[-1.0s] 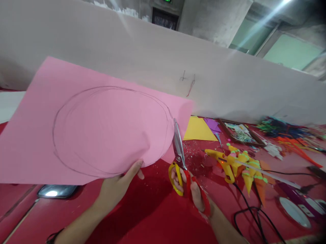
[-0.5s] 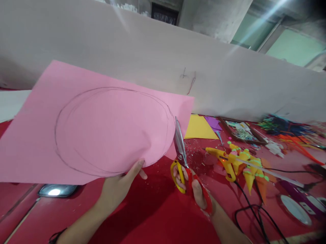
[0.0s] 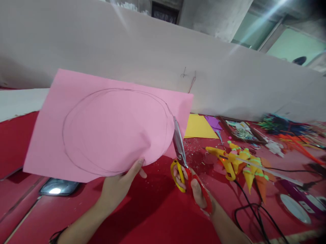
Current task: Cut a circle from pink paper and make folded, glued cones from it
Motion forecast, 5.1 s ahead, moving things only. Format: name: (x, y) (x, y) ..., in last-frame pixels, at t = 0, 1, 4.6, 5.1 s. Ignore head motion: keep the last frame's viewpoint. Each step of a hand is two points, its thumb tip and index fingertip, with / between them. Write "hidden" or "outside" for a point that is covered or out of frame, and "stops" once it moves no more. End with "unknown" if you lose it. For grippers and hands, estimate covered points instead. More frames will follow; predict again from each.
pink paper sheet with a drawn circle: (115, 130) (110, 129) (94, 126) (94, 127)
left hand: (141, 160)/(141, 177) (145, 164)/(144, 182) (137, 158)/(139, 167) (138, 160)/(139, 166)

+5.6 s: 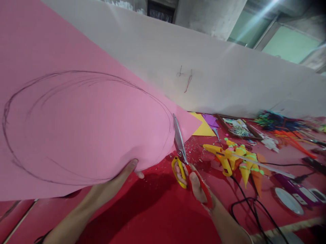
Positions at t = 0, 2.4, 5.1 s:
pink paper sheet with a drawn circle: (93, 126) (113, 111) (120, 109)
left hand: (137, 161)/(138, 173) (118, 151)/(116, 174) (112, 151)/(111, 170)

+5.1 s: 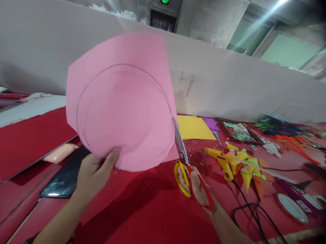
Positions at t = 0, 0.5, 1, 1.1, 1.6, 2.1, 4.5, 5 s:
pink paper sheet with a drawn circle: (124, 112) (127, 117) (127, 118) (124, 117) (135, 125) (133, 115) (131, 112) (140, 117)
left hand: (114, 152)/(113, 171) (115, 150)/(113, 168) (118, 152)/(115, 170) (117, 154)/(115, 167) (139, 154)/(142, 154) (129, 150)/(130, 158) (124, 151)/(117, 167) (129, 154)/(117, 172)
right hand: (189, 171)/(182, 177) (188, 172)/(180, 175) (189, 175)/(179, 174) stops

